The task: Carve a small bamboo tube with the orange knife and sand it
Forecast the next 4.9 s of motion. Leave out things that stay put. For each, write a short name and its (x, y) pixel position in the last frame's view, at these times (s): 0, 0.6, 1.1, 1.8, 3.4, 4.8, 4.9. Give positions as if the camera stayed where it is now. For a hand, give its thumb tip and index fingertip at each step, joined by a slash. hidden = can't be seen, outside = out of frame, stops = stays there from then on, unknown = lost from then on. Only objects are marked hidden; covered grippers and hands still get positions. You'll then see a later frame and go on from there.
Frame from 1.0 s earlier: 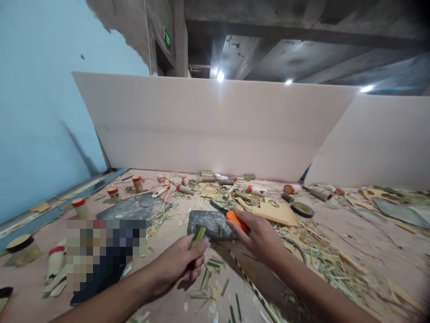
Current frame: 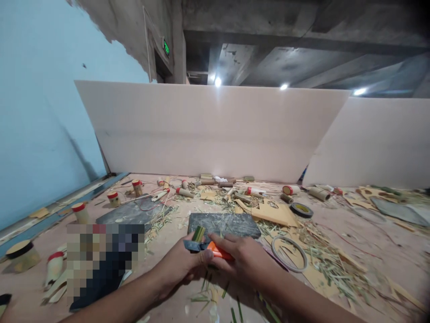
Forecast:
orange utility knife: (212, 249) (231, 219) (231, 222) (220, 263) (222, 238) (229, 275) (221, 288)
small green bamboo tube: (198, 239) (200, 235) (203, 224) (184, 262) (188, 268) (185, 296) (184, 297)
left hand: (216, 249)/(208, 248) (209, 232)/(206, 242) (220, 229)/(215, 228) (201, 271)/(201, 267) (202, 269)/(200, 267) (213, 297)/(197, 313) (214, 305)/(200, 310)
right hand: (211, 261)/(207, 237) (230, 223)/(230, 221) (230, 229)/(230, 229) (218, 278)/(214, 249) (221, 248)/(220, 236) (235, 287)/(230, 254) (226, 303)/(218, 266)

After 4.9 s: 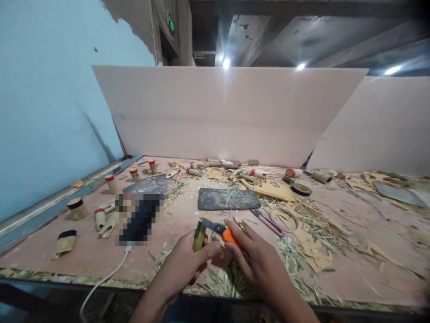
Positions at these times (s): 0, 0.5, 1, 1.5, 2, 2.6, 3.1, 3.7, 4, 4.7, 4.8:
orange utility knife: (227, 235) (244, 218) (230, 233) (221, 248) (232, 231) (221, 251) (234, 228) (221, 253) (245, 220) (222, 249) (224, 245)
small green bamboo tube: (200, 236) (205, 240) (202, 233) (204, 236) (203, 235) (204, 234) (201, 235) (204, 239) (207, 243) (206, 238) (206, 239)
left hand: (222, 239)/(211, 246) (220, 234)/(212, 251) (213, 234)/(213, 241) (224, 244)/(219, 255) (215, 234)/(213, 246) (223, 246)/(217, 254) (214, 235)/(213, 248) (227, 253)/(221, 254) (227, 249)/(213, 255) (228, 250)/(220, 254) (229, 251)/(221, 255)
right hand: (231, 243)/(225, 222) (241, 231)/(238, 213) (232, 240)/(228, 220) (223, 257)/(215, 234) (235, 236)/(233, 217) (222, 262)/(215, 236) (236, 235)/(234, 217) (222, 263)/(214, 238) (239, 232)/(237, 215) (226, 257)/(218, 232) (230, 247)/(224, 225)

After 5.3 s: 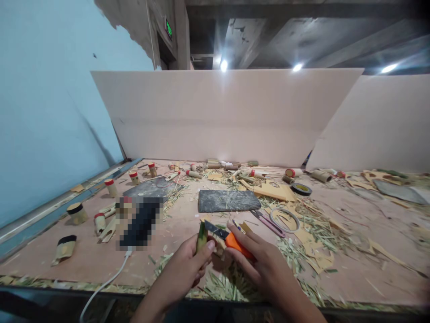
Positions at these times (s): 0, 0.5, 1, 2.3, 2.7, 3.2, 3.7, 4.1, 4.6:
orange utility knife: (230, 240) (225, 251) (233, 236) (224, 253) (224, 254) (235, 235) (224, 255) (238, 227) (230, 243)
small green bamboo tube: (202, 237) (207, 243) (206, 237) (207, 243) (208, 242) (206, 242) (209, 243) (208, 243) (204, 244)
left hand: (216, 242)/(214, 251) (227, 255)/(219, 256) (219, 242)/(217, 250) (230, 260)/(224, 255) (225, 257)/(215, 256) (225, 248)/(219, 249) (226, 258)/(220, 255) (222, 243)/(216, 258) (221, 245)/(220, 245)
right hand: (232, 249)/(226, 226) (228, 257)/(220, 233) (235, 243)/(230, 223) (227, 264)/(219, 239) (224, 263)/(218, 239) (234, 242)/(232, 223) (226, 265)/(217, 241) (239, 232)/(239, 218) (231, 251)/(225, 229)

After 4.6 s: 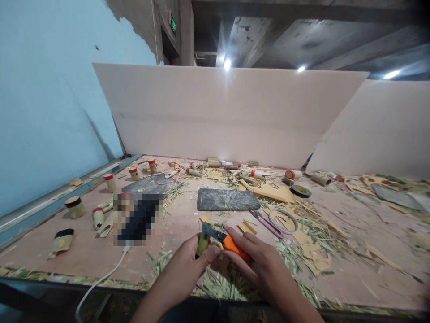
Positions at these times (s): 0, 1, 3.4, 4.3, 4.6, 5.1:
orange utility knife: (228, 242) (220, 244) (225, 213) (216, 234) (237, 201) (227, 209)
small green bamboo tube: (203, 242) (205, 232) (203, 234) (202, 232) (201, 232) (214, 231)
left hand: (220, 244)/(218, 244) (216, 239)/(212, 254) (212, 238)/(212, 239) unknown
right hand: (229, 251)/(224, 228) (226, 245)/(223, 228) (223, 220)/(221, 205) (214, 248)/(207, 223) (232, 206)/(231, 198) (220, 224)/(227, 225)

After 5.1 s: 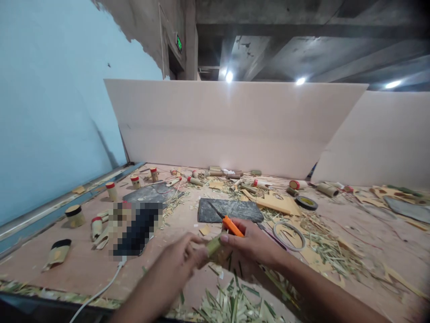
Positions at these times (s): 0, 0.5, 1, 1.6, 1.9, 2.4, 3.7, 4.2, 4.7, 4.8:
orange utility knife: (227, 222) (227, 223) (229, 220) (229, 220) (230, 220) (229, 221) (230, 216) (227, 230) (224, 228) (227, 222)
small green bamboo tube: (214, 246) (213, 246) (216, 239) (216, 246) (217, 245) (216, 245) (208, 219) (210, 218) (204, 221) (205, 220)
left hand: (199, 240)/(198, 244) (143, 222)/(133, 220) (215, 248)/(210, 255) (126, 241)/(122, 233) (129, 242)/(126, 235) (185, 235)/(180, 236) (219, 219)/(216, 221) (228, 225)/(223, 223) (223, 222)/(217, 227) (221, 219)/(213, 230)
right hand: (220, 238)/(227, 239) (221, 237)/(230, 237) (222, 232)/(222, 231) (224, 232)/(227, 235) (225, 232)/(227, 234) (224, 234)/(226, 235) (234, 230)/(228, 215) (226, 239)/(220, 222) (224, 234)/(222, 214) (226, 229)/(226, 212)

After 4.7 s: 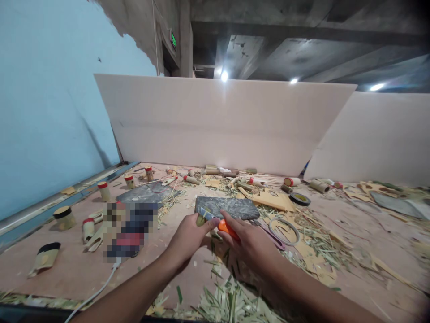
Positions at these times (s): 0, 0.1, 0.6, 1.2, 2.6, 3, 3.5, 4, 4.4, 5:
orange utility knife: (222, 225) (224, 220) (235, 210) (224, 225) (229, 214) (222, 228) (227, 215) (222, 225) (222, 228) (226, 220)
left hand: (221, 219)/(215, 225) (218, 216)/(211, 227) (208, 203)/(213, 217) (225, 224)/(219, 224) (212, 209)/(214, 222) (222, 222)/(217, 229) (219, 217)/(214, 227) (224, 219)/(219, 219) stops
right hand: (222, 232)/(219, 211) (224, 226)/(223, 210) (236, 212)/(228, 212) (225, 233)/(219, 213) (229, 220)/(226, 205) (223, 236)/(216, 215) (228, 223)/(227, 204) (223, 233)/(217, 213) (223, 235)/(217, 213) (227, 225)/(224, 207)

